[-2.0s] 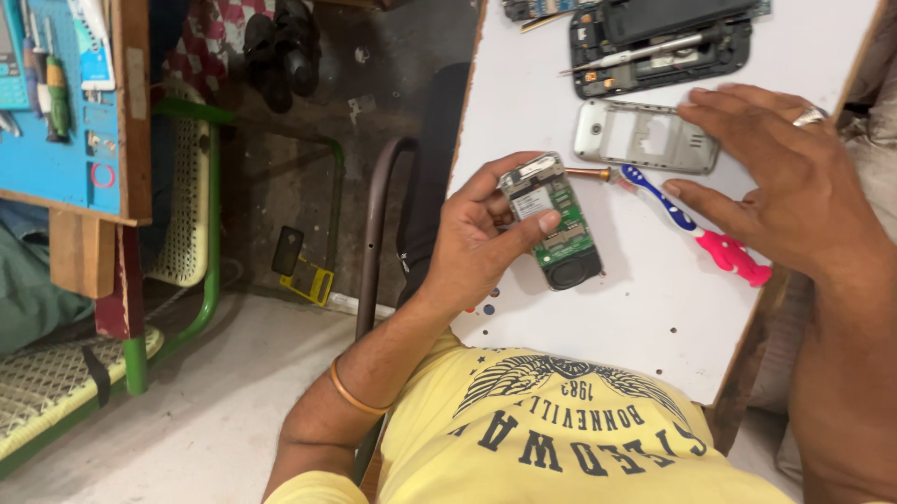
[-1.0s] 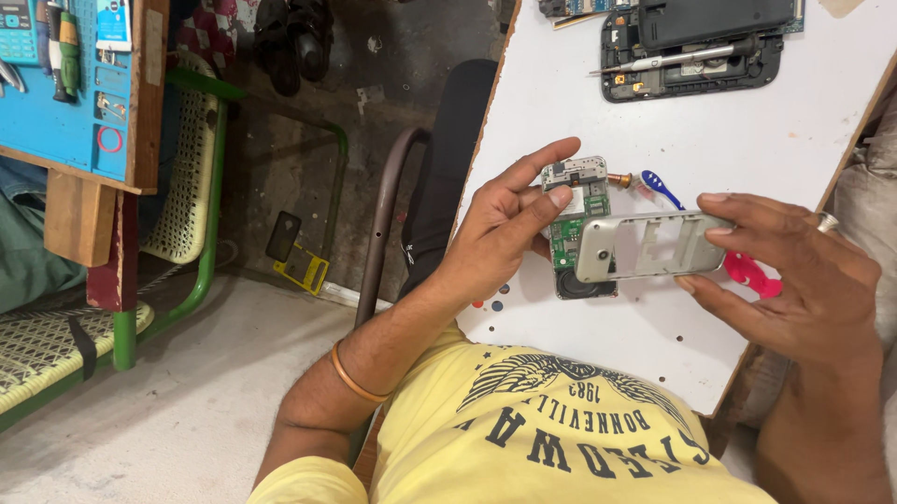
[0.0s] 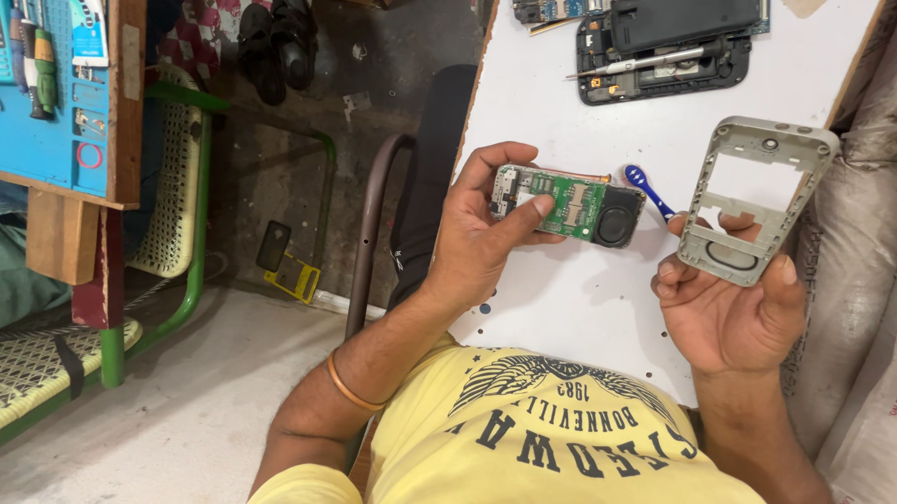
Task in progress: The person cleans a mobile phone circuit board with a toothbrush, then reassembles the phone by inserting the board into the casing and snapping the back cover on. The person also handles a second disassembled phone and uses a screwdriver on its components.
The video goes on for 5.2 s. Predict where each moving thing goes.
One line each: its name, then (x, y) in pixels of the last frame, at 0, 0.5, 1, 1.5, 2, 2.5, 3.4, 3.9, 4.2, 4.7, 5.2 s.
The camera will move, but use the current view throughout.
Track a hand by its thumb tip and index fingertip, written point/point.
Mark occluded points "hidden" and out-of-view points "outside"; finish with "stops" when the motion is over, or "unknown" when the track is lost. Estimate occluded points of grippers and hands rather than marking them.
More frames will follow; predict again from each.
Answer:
phone circuit board with screen and keypad: (566, 206) (569, 218) (575, 217) (596, 221) (589, 223) (601, 220) (621, 249) (613, 248) (596, 240) (587, 239) (588, 250)
silver phone back housing: (754, 200) (709, 211) (684, 217) (604, 223) (593, 224) (603, 221) (629, 254) (627, 249) (612, 243) (608, 235) (645, 226)
left hand: (544, 198)/(534, 153) (569, 225)/(550, 150) (565, 223)/(552, 142) (533, 193)/(564, 153) (546, 206)/(568, 161) (574, 235)/(571, 159) (606, 297)/(602, 219) (607, 305)/(593, 221) (580, 257)/(595, 190) (555, 226)/(585, 180) (573, 244)/(595, 197)
right hand: (785, 274)/(729, 242) (729, 284)/(720, 245) (684, 288)/(713, 250) (606, 279)/(654, 244) (596, 279)/(643, 239) (598, 279)/(652, 236) (602, 272)/(657, 224) (599, 282)/(638, 224) (583, 301)/(619, 219) (587, 295)/(630, 213) (622, 284)/(682, 209)

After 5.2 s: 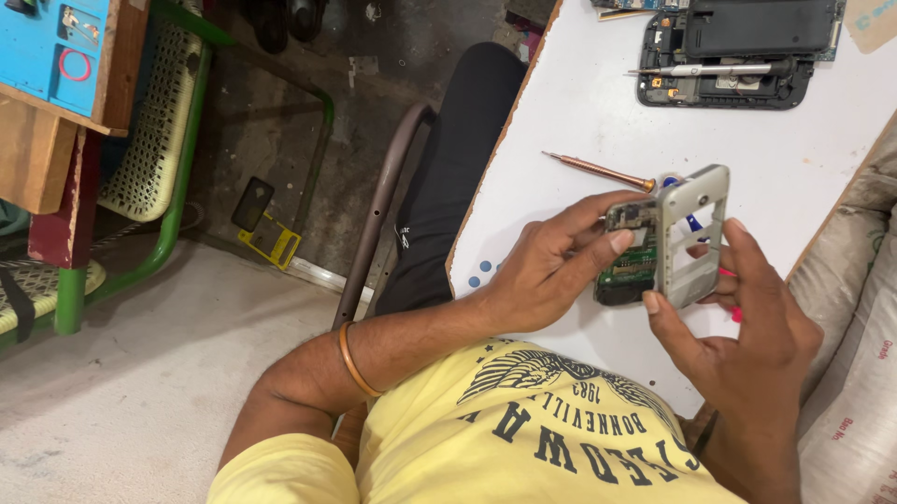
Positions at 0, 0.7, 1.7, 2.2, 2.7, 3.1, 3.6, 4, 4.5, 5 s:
phone circuit board with screen and keypad: (631, 253) (635, 250) (622, 263) (647, 288) (655, 291) (656, 293) (639, 269) (640, 253) (644, 250) (673, 267)
silver phone back housing: (691, 237) (736, 235) (750, 267) (757, 289) (757, 306) (754, 300) (706, 251) (696, 248) (670, 249) (691, 272)
left hand: (620, 245)/(643, 200) (619, 233)/(644, 193) (630, 245)/(637, 203) (642, 303)/(652, 272) (642, 308)/(657, 278) (631, 305)/(648, 274) (624, 263)/(637, 224) (619, 256)/(634, 207) (622, 262)/(637, 200) (636, 300)/(672, 242)
right hand: (653, 292)/(736, 224) (685, 295)/(754, 229) (758, 305)/(745, 252) (669, 308)/(725, 265) (664, 308)/(724, 270) (668, 307)/(705, 275) (678, 284)/(702, 242) (681, 272)/(711, 235) (610, 285)/(709, 201) (630, 297)/(742, 241)

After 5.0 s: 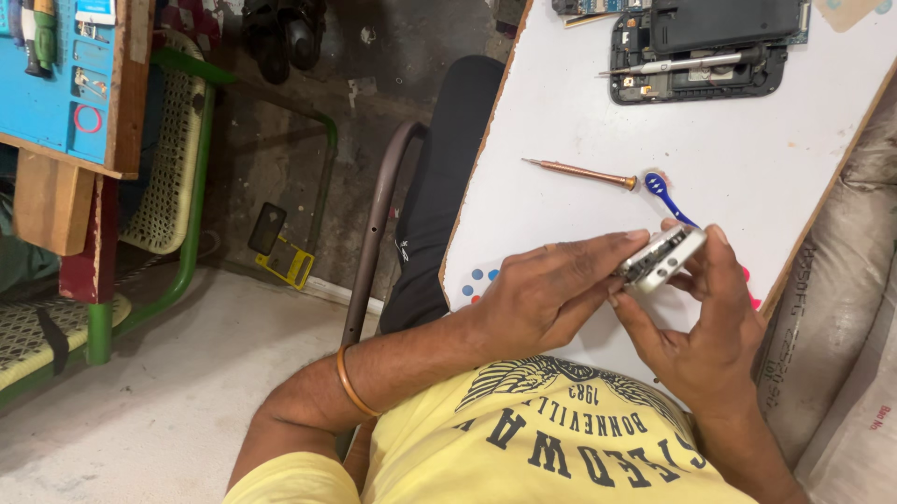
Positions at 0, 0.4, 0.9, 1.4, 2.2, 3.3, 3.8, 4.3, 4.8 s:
phone circuit board with screen and keypad: (650, 258) (673, 284) (683, 286) (663, 270) (654, 291) (634, 305) (615, 291) (624, 287) (628, 295)
silver phone back housing: (669, 262) (687, 294) (696, 296) (681, 277) (659, 300) (629, 318) (611, 296) (623, 299) (626, 304)
phone front cover with screen window: (643, 252) (665, 272) (675, 275) (656, 263) (654, 283) (637, 301) (615, 287) (626, 282) (631, 290)
left hand: (619, 293)/(642, 234) (613, 307)/(657, 266) (615, 307)/(657, 271) (619, 310)/(644, 247) (638, 346)/(643, 275) (611, 330)/(628, 294) (599, 318)/(619, 279) (587, 310)/(603, 278) (598, 311)/(610, 288)
right hand: (616, 290)/(715, 227) (617, 295)/(725, 247) (618, 305)/(726, 250) (623, 316)/(708, 236) (612, 315)/(692, 248) (642, 325)/(658, 286) (620, 308)/(641, 279) (630, 317)/(650, 292) (660, 324)/(665, 287)

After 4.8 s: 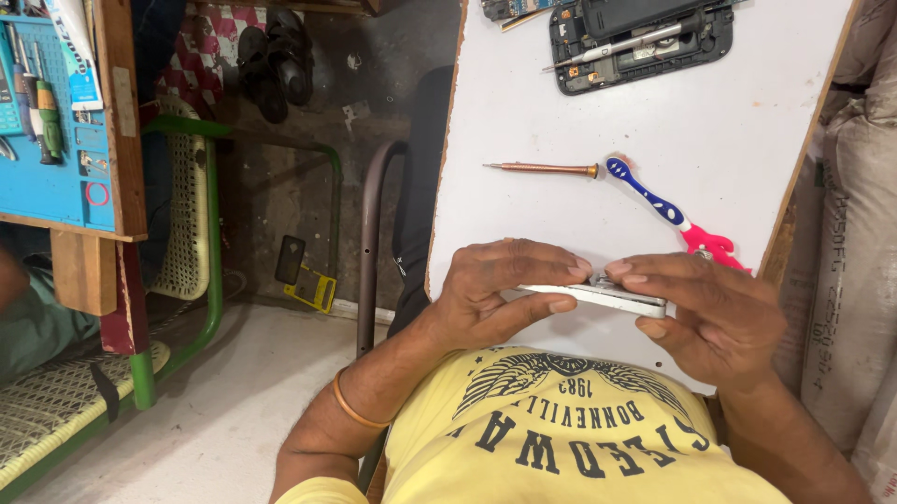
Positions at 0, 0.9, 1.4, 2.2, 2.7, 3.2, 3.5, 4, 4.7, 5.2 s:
phone circuit board with screen and keypad: (596, 290) (602, 305) (592, 281) (605, 305) (608, 304) (594, 301) (595, 268) (585, 268) (583, 295) (587, 302)
silver phone back housing: (596, 298) (603, 317) (603, 309) (610, 326) (611, 321) (594, 315) (589, 282) (586, 272) (583, 298) (587, 300)
phone front cover with screen window: (598, 284) (602, 299) (591, 277) (605, 301) (608, 300) (594, 297) (599, 263) (585, 259) (582, 288) hidden
left hand: (568, 310)/(574, 286) (571, 309)/(596, 284) (575, 333)/(586, 291) (583, 338)/(594, 300) (591, 340)/(600, 300) (592, 338)/(594, 277) (566, 296)/(552, 194) (567, 300)/(575, 248) (572, 327)/(587, 277) (585, 328)/(584, 288)
right hand: (633, 315)/(635, 276) (593, 327)/(618, 296) (584, 323)/(600, 279) (621, 333)/(627, 289) (620, 334)/(630, 302) (623, 331)/(629, 300) (635, 327)/(654, 299) (619, 308)/(632, 257) (608, 310)/(619, 282) (611, 311)/(606, 268)

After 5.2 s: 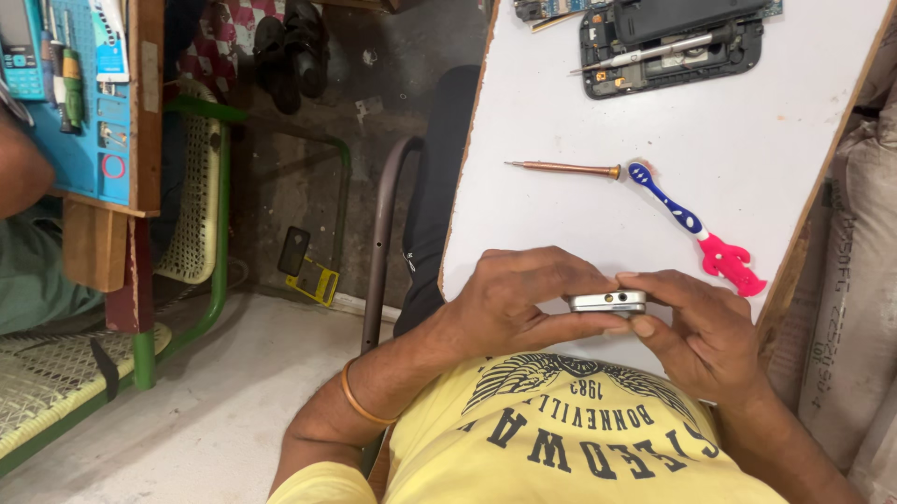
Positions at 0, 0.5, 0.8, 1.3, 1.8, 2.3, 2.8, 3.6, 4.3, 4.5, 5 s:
phone circuit board with screen and keypad: (607, 304) (618, 309) (614, 311) (591, 278) (592, 271) (615, 253) (627, 269) (657, 268) (701, 255) (702, 259) (696, 284)
silver phone back housing: (607, 302) (618, 307) (614, 310) (591, 284) (592, 277) (612, 264) (633, 267) (674, 267) (704, 253) (705, 256) (698, 277)
phone front cover with screen window: hidden hidden hidden (594, 273) (592, 267) (617, 248) (615, 267) (612, 268) (608, 260) (606, 260) (606, 269)
left hand: (607, 329)/(608, 288) (604, 339)/(610, 296) (599, 338)/(605, 301) (572, 309)/(585, 260) (576, 293)/(588, 260) (588, 285)/(588, 207) (606, 282)/(614, 201) (602, 261)/(612, 194) (578, 231)/(600, 176) (576, 230)/(600, 174) (582, 239)/(612, 189)
right hand: (629, 315)/(626, 272) (641, 324)/(637, 283) (639, 324)/(636, 287) (610, 303)/(618, 270) (600, 294)/(602, 260) (615, 284)/(634, 254) (625, 290)/(638, 253) (672, 287)/(681, 242) (756, 254)/(701, 218) (742, 253)/(709, 222) (699, 297)/(697, 257)

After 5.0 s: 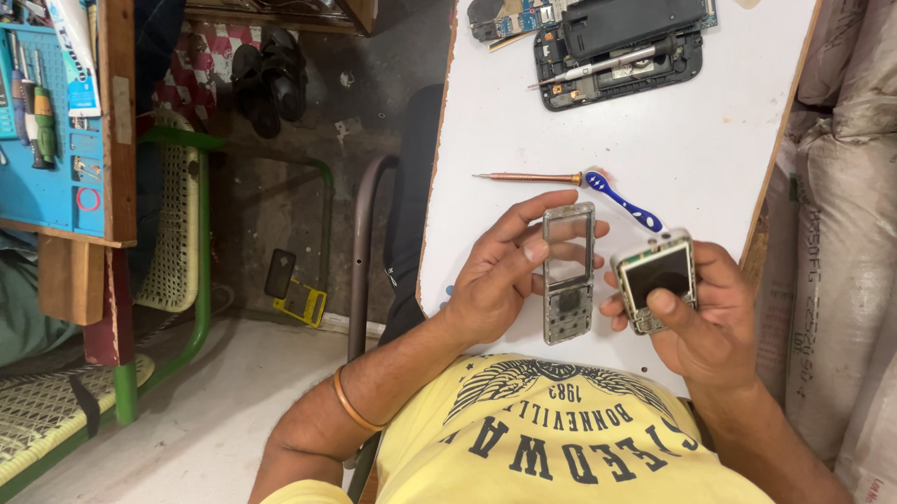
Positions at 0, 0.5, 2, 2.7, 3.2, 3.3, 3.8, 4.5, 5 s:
phone circuit board with screen and keypad: (657, 284) (661, 282) (672, 267) (666, 251) (620, 254) (617, 251) (613, 242) (610, 251) (603, 258)
silver phone back housing: (659, 277) (661, 275) (674, 260) (677, 252) (624, 253) (622, 250) (607, 247) (601, 256) (596, 260)
phone front cover with screen window: (569, 273) (569, 277) (578, 269) (644, 257) (620, 260) (612, 254) (620, 242) (618, 250) (612, 257)
left hand: (543, 246)/(572, 196) (540, 254)/(572, 200) (550, 257)/(569, 198) (654, 264)/(641, 185) (602, 234)/(591, 191) (601, 224)/(591, 184) (596, 246)/(591, 169) (586, 267)/(592, 182) (588, 280)/(593, 185)
right hand: (661, 296)/(658, 257) (660, 295)/(667, 261) (688, 282)/(683, 241) (697, 252)/(667, 223) (678, 255)/(613, 213) (629, 291)/(620, 214) (607, 299)/(633, 217) (619, 315)/(631, 246) (616, 318)/(626, 267)

